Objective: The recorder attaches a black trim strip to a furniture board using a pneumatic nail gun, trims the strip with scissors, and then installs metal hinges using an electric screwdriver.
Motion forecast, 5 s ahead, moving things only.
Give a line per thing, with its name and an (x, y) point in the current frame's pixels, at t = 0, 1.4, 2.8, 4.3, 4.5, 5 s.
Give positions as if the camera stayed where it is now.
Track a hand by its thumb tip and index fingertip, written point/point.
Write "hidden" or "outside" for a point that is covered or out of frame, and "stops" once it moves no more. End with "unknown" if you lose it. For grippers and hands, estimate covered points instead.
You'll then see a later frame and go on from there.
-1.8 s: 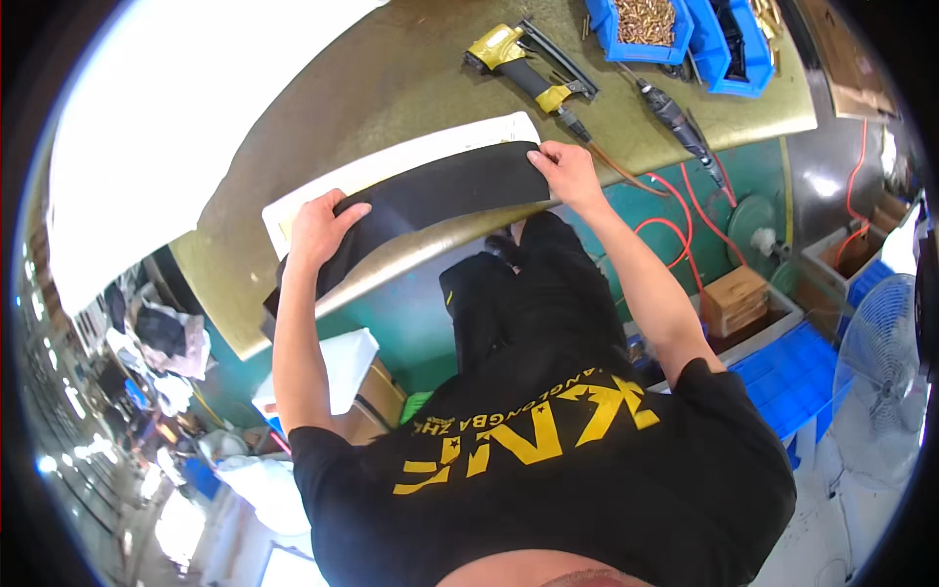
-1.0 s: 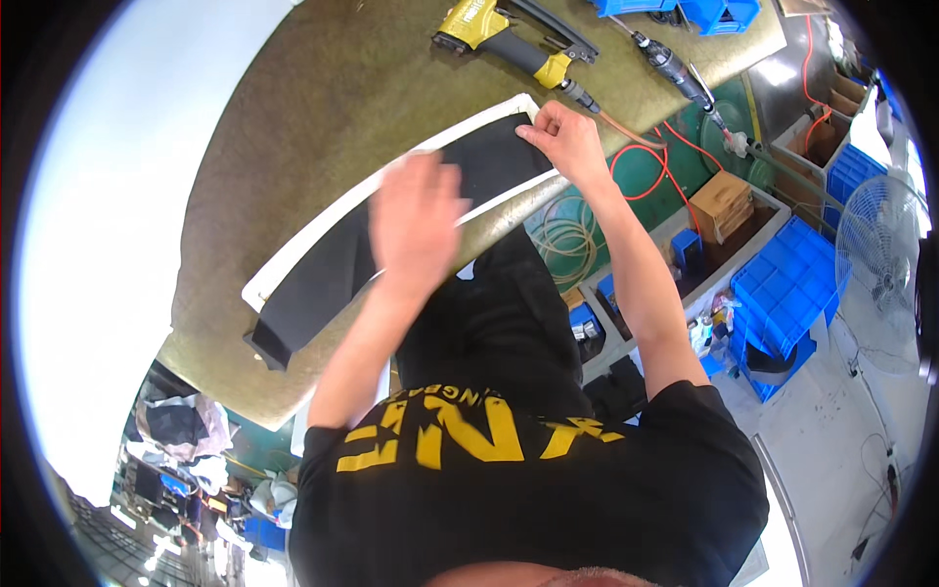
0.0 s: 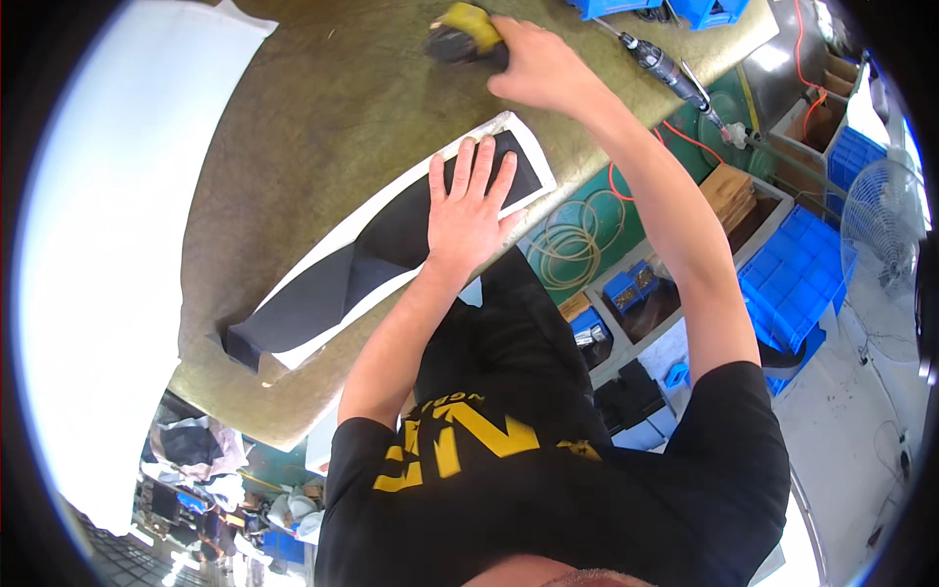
black fabric trim strip: (399, 235) (399, 243) (391, 202) (376, 246) (375, 250) (389, 246)
white upholstered board: (403, 235) (396, 243) (393, 194) (361, 254) (364, 256) (389, 238)
yellow pneumatic nail gun: (469, 40) (564, 167) (608, 198) (387, 291) (388, 289) (446, 320)
left hand: (520, 212)/(510, 158) (525, 214)/(520, 162) (518, 111)/(491, 68) (361, 313)/(335, 300) (356, 314)/(332, 301) (390, 338)/(378, 316)
right hand: (499, 72)/(498, 26) (551, 197)/(552, 191) (591, 238)/(594, 225) (389, 329)/(399, 325) (390, 324)/(400, 314) (440, 357)/(446, 343)

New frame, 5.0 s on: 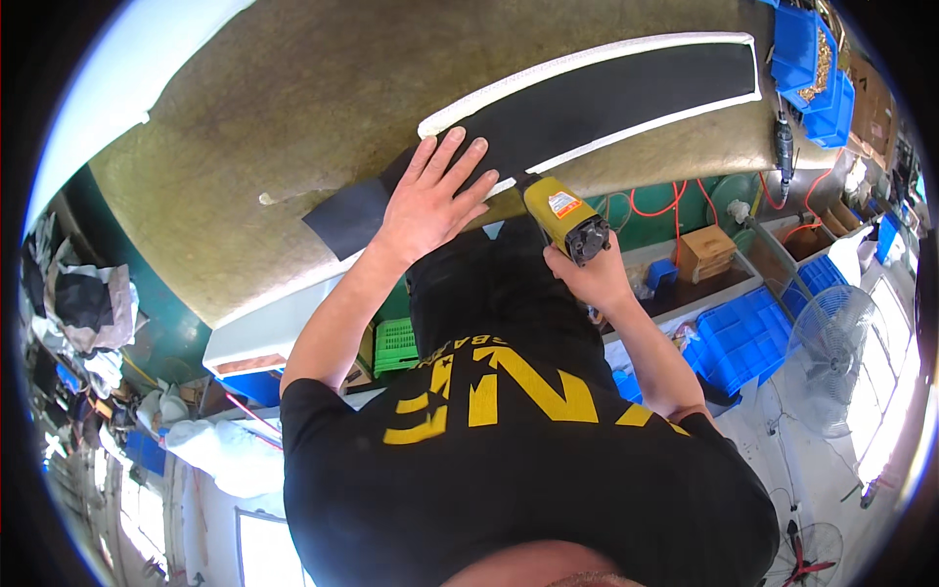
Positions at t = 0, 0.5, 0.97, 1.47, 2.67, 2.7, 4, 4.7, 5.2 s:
black fabric trim strip: (565, 114) (579, 101) (618, 86) (615, 85) (583, 103) (580, 103) (595, 90) stops
white upholstered board: (587, 107) (599, 96) (618, 86) (615, 85) (591, 100) (587, 101) (595, 90) stops
yellow pneumatic nail gun: (563, 219) (621, 218) (750, 105) (738, 88) (666, 105) (660, 106) (695, 154) (725, 139) (703, 149)
left hand: (480, 210)/(493, 177) (507, 197)/(506, 172) (606, 145)/(607, 85) (596, 145)/(608, 91) (568, 168)/(572, 111) (550, 177)/(552, 120) (528, 181)/(536, 142) (495, 179)/(508, 152) (501, 173)/(523, 146)
right hand: (547, 253)/(553, 242) (602, 250)/(609, 232) (736, 126)/(731, 110) (726, 108)/(722, 101) (652, 133)/(649, 131) (649, 134)/(645, 134) (680, 177)/(682, 164) (718, 156)/(715, 157) (694, 170)/(692, 166)

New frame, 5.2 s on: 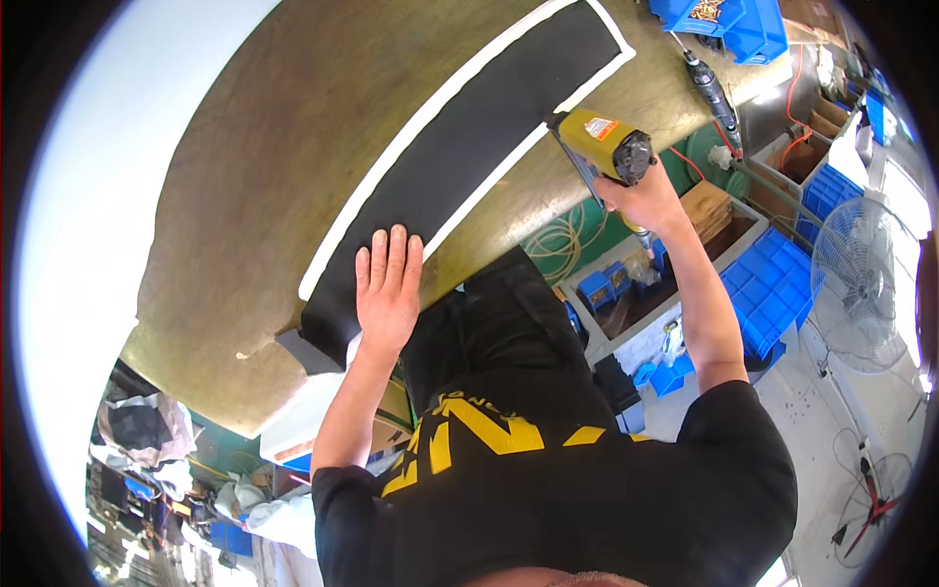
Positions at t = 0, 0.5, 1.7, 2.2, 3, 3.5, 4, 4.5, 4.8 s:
black fabric trim strip: (455, 147) (441, 160) (415, 195) (426, 182) (408, 227) (405, 227) stops
white upholstered board: (455, 147) (437, 164) (411, 198) (424, 185) (423, 224) (412, 225) stops
yellow pneumatic nail gun: (602, 148) (567, 180) (476, 266) (454, 285) (656, 176) (616, 147) (612, 159) (615, 185) (612, 143)
left hand: (405, 269)/(412, 239) (411, 266)/(418, 232) (386, 305)/(388, 282) (400, 305)/(387, 282) (507, 221)/(485, 162) (568, 168)/(541, 118) (569, 176)/(542, 117) (571, 192)/(535, 117) (567, 191)/(522, 113)
right hand: (597, 180)/(598, 172) (566, 214)/(570, 207) (485, 291)/(490, 283) (473, 313)/(471, 279) (669, 192)/(653, 166) (641, 161)/(617, 135) (640, 169)/(621, 146) (644, 190)/(623, 170) (636, 159)/(616, 133)

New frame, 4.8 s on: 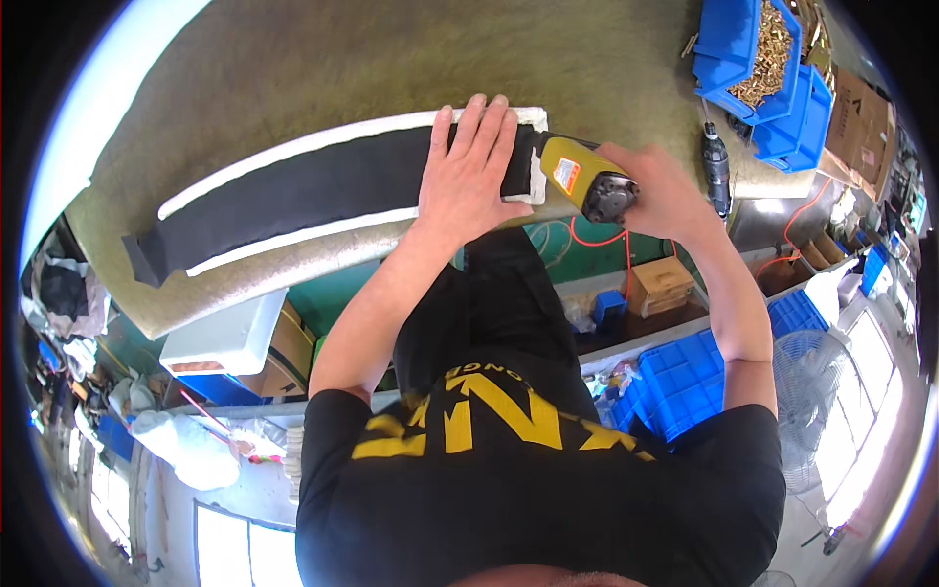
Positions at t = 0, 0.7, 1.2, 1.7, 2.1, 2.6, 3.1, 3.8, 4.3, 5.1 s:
black fabric trim strip: (345, 181) (343, 184) (379, 157) (379, 160) (367, 154) (359, 174) (338, 195) (341, 186) stops
white upholstered board: (349, 181) (365, 180) (407, 146) (405, 149) (381, 148) (359, 177) (343, 187) stops
yellow pneumatic nail gun: (585, 178) (649, 111) stops
black-handled scissors: hidden (757, 135) (729, 120) (728, 126) (750, 239) (428, 329) (313, 333) (289, 289) (243, 110) (216, 128)
black fabric offcut: hidden hidden hidden hidden hidden hidden hidden (288, 253) (242, 315) (206, 376)
left hand: (524, 210)/(511, 116) (499, 206)/(506, 130) (544, 118)/(529, 41) (548, 118)/(534, 42) (583, 117)/(559, 39) (300, 283)/(259, 244) (264, 277)/(248, 256) (277, 293)/(254, 273) (227, 435)/(205, 444) (295, 261)/(279, 269)
right hand: (606, 204)/(596, 172) (666, 133)/(677, 109) (709, 121)/(722, 116) (717, 136)/(723, 133) (747, 231)/(744, 229) (449, 366)/(458, 355) (332, 360)/(354, 355) (312, 293)/(328, 303) (289, 133)/(297, 108) (251, 238)/(245, 239)

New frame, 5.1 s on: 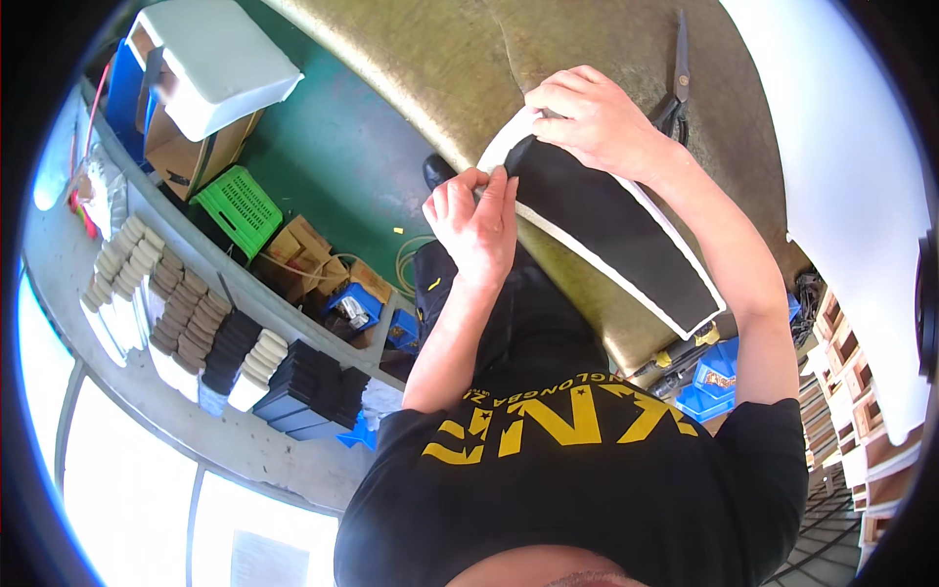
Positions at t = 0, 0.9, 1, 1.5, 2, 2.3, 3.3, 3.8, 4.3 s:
black fabric trim strip: (613, 227) (613, 234) (615, 237) (633, 229) (608, 216) (594, 208) (628, 203) (634, 210) (663, 244)
white upholstered board: (613, 227) (613, 234) (614, 237) (632, 229) (607, 219) (593, 211) (628, 204) (634, 211) (663, 245)
yellow pneumatic nail gun: (682, 352) (693, 340) (681, 339) (714, 384) (627, 175) (606, 169) (547, 221) (556, 252) (600, 199)
left hand: (513, 184)/(501, 170) (460, 158)/(443, 148) (461, 152)/(445, 145) (495, 155)/(476, 144) (531, 173)/(510, 159) (534, 173)/(514, 162) (509, 164)/(520, 151) (506, 168)/(514, 158) (507, 173)/(515, 162)
right hand: (546, 135)/(542, 126) (659, 350)/(689, 352) (651, 350)/(682, 359) (695, 387)/(701, 384) (612, 227)/(631, 207) (611, 208)/(625, 170) (555, 251)/(572, 232) (514, 272)/(517, 268) (554, 215)/(565, 199)

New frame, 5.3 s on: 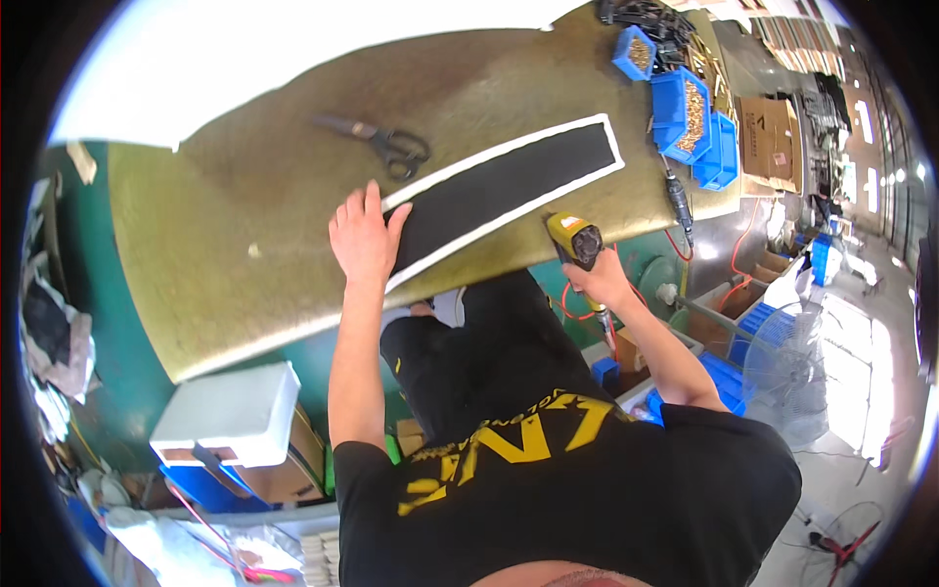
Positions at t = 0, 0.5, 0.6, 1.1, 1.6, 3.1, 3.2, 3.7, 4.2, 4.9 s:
black fabric trim strip: (491, 191) (546, 145) (546, 150) stops
white upholstered board: (491, 191) (546, 145) stops
yellow pneumatic nail gun: (575, 242) (655, 165) (642, 153) (642, 165) stops
small metal hinges: hidden hidden hidden hidden hidden hidden hidden (253, 561) (282, 522) (451, 316)
left hand: (404, 208)/(372, 189) (479, 219)/(464, 240) (489, 202)/(473, 212) (369, 376)/(353, 376) (314, 495)/(314, 503) (294, 495)/(293, 502) (295, 497)/(294, 503) (296, 499)/(295, 508) (282, 530)/(287, 519) (435, 323)/(439, 310)
right hand: (566, 268)/(575, 275) (633, 175)/(645, 161) (631, 168)/(642, 145) (415, 252)/(389, 239) (289, 501)/(282, 498) (243, 515)/(236, 510) (242, 517)/(236, 514) (251, 561)/(252, 561) (278, 523)/(278, 520) (448, 315)/(442, 303)

